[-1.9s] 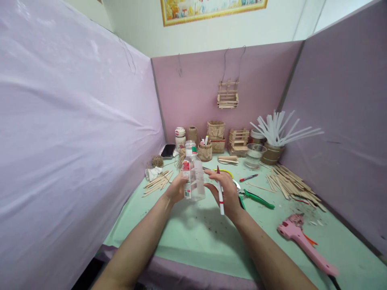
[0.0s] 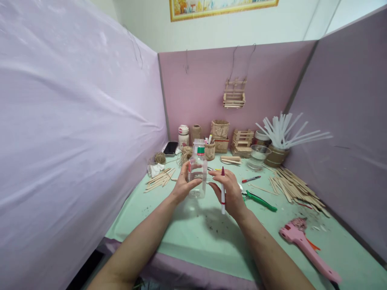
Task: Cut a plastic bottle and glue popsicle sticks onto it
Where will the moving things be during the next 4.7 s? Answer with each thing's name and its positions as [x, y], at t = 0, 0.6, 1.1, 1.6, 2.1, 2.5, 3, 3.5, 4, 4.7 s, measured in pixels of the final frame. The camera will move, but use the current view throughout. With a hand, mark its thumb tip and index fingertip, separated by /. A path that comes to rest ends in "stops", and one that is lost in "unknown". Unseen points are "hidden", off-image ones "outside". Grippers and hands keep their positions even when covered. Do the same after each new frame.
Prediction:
white marker with red tip: [223, 192] [222, 191] [222, 190] [222, 190] [222, 191] [222, 190] [222, 190] [221, 190] [232, 191] [238, 190]
right hand: [212, 183]/[211, 180] [212, 182]/[211, 180] [212, 181]/[210, 178] [212, 181]/[211, 178] [211, 181]/[211, 179] [212, 181]/[211, 179] [212, 181]/[211, 179] [211, 181]/[210, 178] [225, 178]/[223, 174] [222, 180]/[216, 174]

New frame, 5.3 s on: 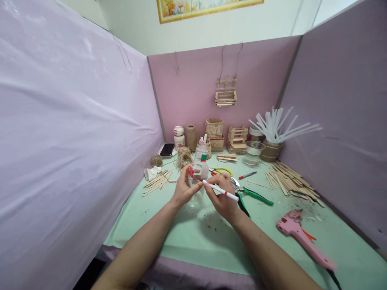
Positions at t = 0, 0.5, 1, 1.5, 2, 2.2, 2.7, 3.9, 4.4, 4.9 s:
white marker with red tip: [219, 190] [218, 190] [220, 185] [224, 183] [227, 182] [224, 184] [222, 185] [220, 186] [229, 181] [215, 183]
left hand: [203, 182]/[194, 164] [204, 183]/[193, 165] [201, 181]/[192, 165] [201, 181]/[191, 164] [201, 181]/[191, 164] [201, 181]/[191, 164] [202, 181]/[191, 164] [202, 182]/[192, 164] [200, 180]/[190, 164] [197, 176]/[191, 165]
right hand: [206, 183]/[207, 185] [205, 183]/[207, 186] [208, 180]/[211, 184] [211, 178]/[213, 182] [215, 176]/[216, 181] [212, 178]/[214, 183] [210, 179]/[212, 183] [208, 180]/[209, 185] [216, 174]/[218, 180] [205, 180]/[206, 179]

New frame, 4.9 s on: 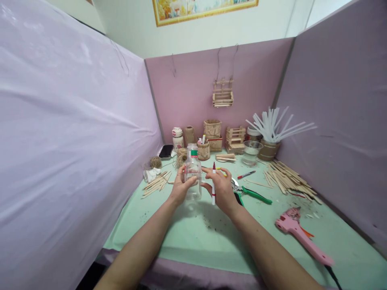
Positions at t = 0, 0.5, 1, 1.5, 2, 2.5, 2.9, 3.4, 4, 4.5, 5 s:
white marker with red tip: [213, 184] [225, 179] [225, 180] [218, 181] [217, 182] [217, 182] [215, 183] [215, 184] [215, 185] [219, 184] [222, 185]
right hand: [204, 180]/[204, 179] [212, 173]/[217, 171] [211, 173]/[218, 169] [205, 178]/[208, 172] [204, 180]/[207, 174] [204, 180]/[206, 173] [205, 181]/[206, 176] [205, 181]/[205, 177] [205, 181]/[205, 178] [204, 181]/[209, 176] [204, 183]/[213, 177]

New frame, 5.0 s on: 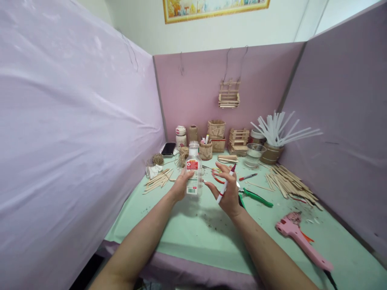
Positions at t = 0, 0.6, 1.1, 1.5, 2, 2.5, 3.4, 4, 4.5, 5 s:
clear plastic bottle with red label: [193, 170] [194, 169] [196, 170] [196, 170] [197, 170] [197, 170] [197, 169] [200, 167] stops
white marker with red tip: [226, 184] [223, 183] [217, 184] [216, 184] [217, 185] [217, 185] [217, 185] [216, 198] stops
left hand: [195, 170]/[196, 169] [195, 170]/[193, 167] [199, 174]/[193, 167] [200, 175]/[194, 166] [201, 176]/[194, 167] [201, 175]/[194, 167] [200, 175]/[194, 167] [204, 180]/[194, 164] stops
right hand: [208, 182]/[217, 176] [207, 181]/[214, 176] [207, 181]/[207, 177] [208, 180]/[207, 177] [209, 180]/[207, 176] [209, 180]/[207, 176] [208, 180]/[208, 178] [208, 190]/[205, 189] stops

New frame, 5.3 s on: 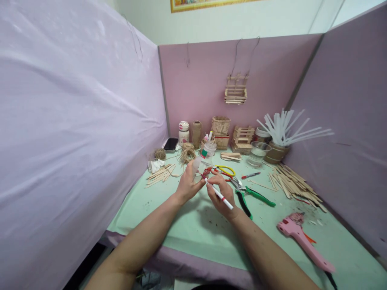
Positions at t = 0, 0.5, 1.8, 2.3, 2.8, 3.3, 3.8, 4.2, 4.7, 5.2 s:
white marker with red tip: [218, 193] [219, 193] [222, 190] [224, 187] [223, 188] [222, 190] [223, 192] [223, 190] [225, 187] [226, 185]
right hand: [209, 185]/[207, 183] [209, 184]/[208, 183] [214, 181]/[212, 182] [216, 178]/[214, 179] [215, 179]/[213, 180] [213, 182]/[212, 182] [212, 183]/[210, 182] [214, 181]/[212, 181] [217, 178]/[215, 180] [218, 176]/[217, 180]

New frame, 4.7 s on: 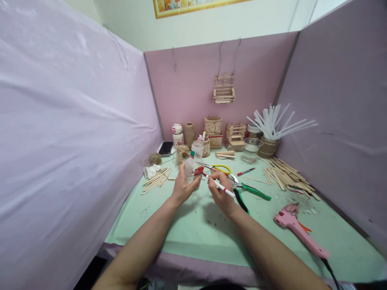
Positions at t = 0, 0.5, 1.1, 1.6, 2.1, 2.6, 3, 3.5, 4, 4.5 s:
white marker with red tip: [220, 186] [220, 185] [224, 183] [240, 179] [232, 173] [233, 172] [231, 172] [231, 172] [235, 174] [219, 187]
left hand: [200, 176]/[189, 162] [200, 176]/[189, 163] [198, 174]/[190, 163] [191, 171]/[191, 164] [193, 176]/[198, 170] [194, 173]/[192, 166] [193, 173]/[190, 164] [194, 173]/[191, 164] [194, 172]/[190, 163] [200, 176]/[193, 164]
right hand: [211, 178]/[209, 180] [212, 176]/[210, 180] [215, 174]/[215, 179] [231, 169]/[230, 168] [219, 167]/[217, 167] [222, 166]/[219, 164] [213, 169]/[216, 164] [213, 169]/[217, 164] [227, 166]/[225, 160] [208, 181]/[207, 183]

